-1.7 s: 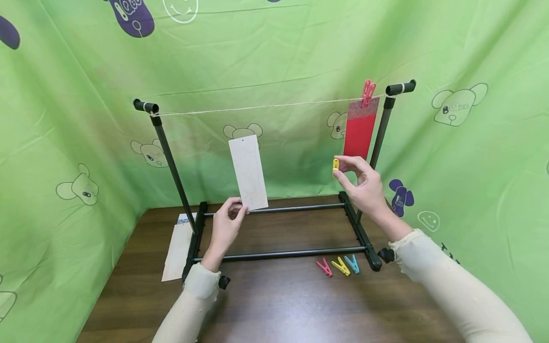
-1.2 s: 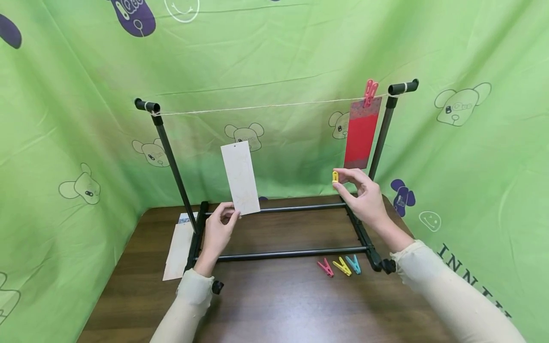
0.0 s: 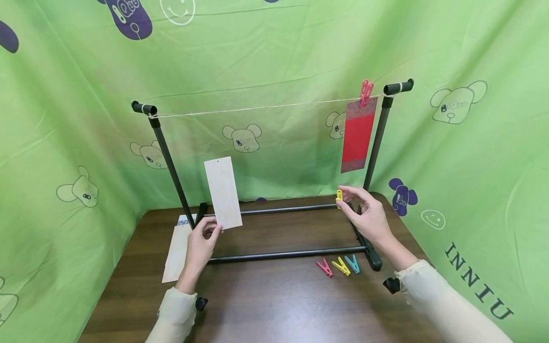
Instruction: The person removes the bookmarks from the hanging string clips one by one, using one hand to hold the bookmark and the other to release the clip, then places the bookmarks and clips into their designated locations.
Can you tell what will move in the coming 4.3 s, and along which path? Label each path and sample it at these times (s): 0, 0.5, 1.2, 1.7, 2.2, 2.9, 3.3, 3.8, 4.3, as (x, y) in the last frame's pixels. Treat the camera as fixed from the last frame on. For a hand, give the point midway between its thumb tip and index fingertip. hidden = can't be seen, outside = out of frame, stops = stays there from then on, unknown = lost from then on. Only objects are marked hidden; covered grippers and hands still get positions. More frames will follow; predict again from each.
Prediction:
white bookmark: (223, 193) (217, 197) (207, 206) (199, 211) (191, 216) (171, 217) (163, 218) (166, 225) (171, 231)
yellow clothespin: (340, 197) (341, 202) (340, 215) (342, 218) (344, 222) (347, 229) (348, 233) (350, 240) (351, 246)
left hand: (235, 223) (229, 227) (219, 235) (211, 241) (203, 246) (185, 248) (179, 249) (176, 253) (176, 257)
right hand: (353, 197) (355, 203) (354, 214) (355, 217) (356, 221) (360, 230) (362, 234) (364, 241) (363, 246)

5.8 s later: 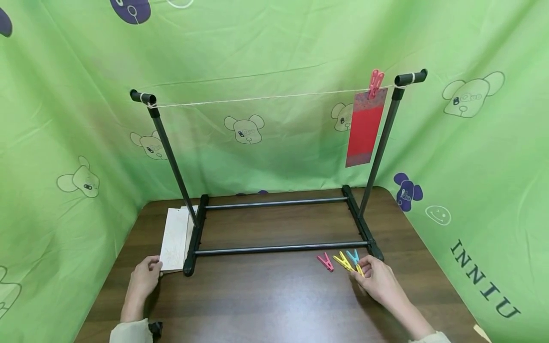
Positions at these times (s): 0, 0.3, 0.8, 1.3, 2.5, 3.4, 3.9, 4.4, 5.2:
yellow clothespin: (358, 271) (359, 276) (360, 277) (359, 278) (359, 278) (359, 283) stops
left hand: (174, 260) (175, 263) (175, 266) (175, 268) (176, 268) (182, 259) (189, 253) (199, 250) (219, 241)
right hand: (369, 270) (370, 276) (371, 277) (370, 276) (369, 276) (369, 261) (367, 254) (366, 248) (364, 235)

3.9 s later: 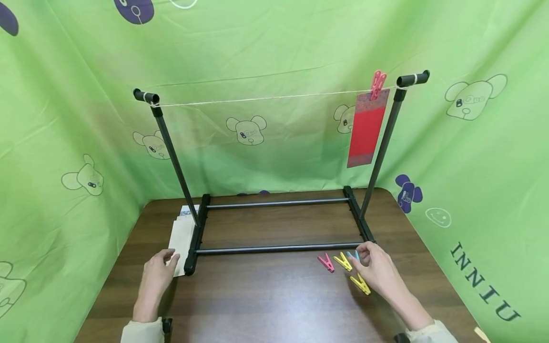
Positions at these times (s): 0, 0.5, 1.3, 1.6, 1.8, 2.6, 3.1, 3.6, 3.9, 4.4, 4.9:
left hand: (190, 253) (200, 249) (220, 240) (226, 236) (230, 233) (249, 223) (261, 214) (273, 209) (281, 207) (289, 200) (298, 193)
right hand: (368, 255) (367, 249) (365, 236) (364, 230) (363, 225) (366, 209) (366, 201) (366, 190) (368, 184) (368, 175) (373, 166)

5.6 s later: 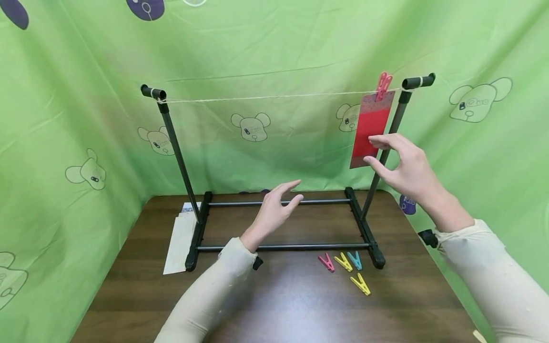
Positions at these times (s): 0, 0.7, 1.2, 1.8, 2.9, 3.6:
left hand: (316, 188) (330, 181) (336, 177) (343, 173) (353, 168) (359, 164)
right hand: (384, 151) (394, 135) (397, 127) (405, 110) (413, 87) (407, 83)

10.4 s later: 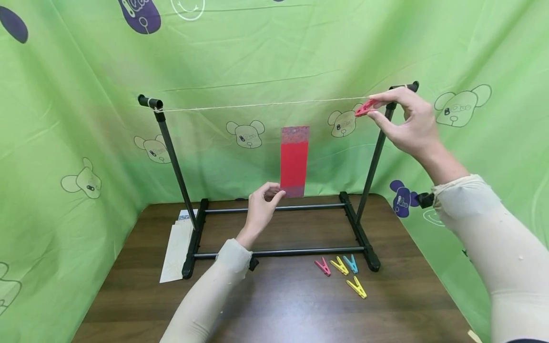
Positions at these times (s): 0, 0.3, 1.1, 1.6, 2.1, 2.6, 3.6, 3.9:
red bookmark: (294, 162) (290, 164) (281, 169) (273, 173) (263, 178) (257, 183) (243, 190) (237, 193)
red clothespin: (366, 108) (361, 115) (354, 134) (350, 147) (346, 162) (346, 172) (343, 195) (341, 201)
left hand: (299, 190) (295, 191) (286, 196) (279, 200) (270, 205) (264, 209) (251, 217) (245, 220)
right hand: (386, 109) (381, 115) (370, 132) (366, 148) (363, 161) (362, 171) (358, 195) (356, 201)

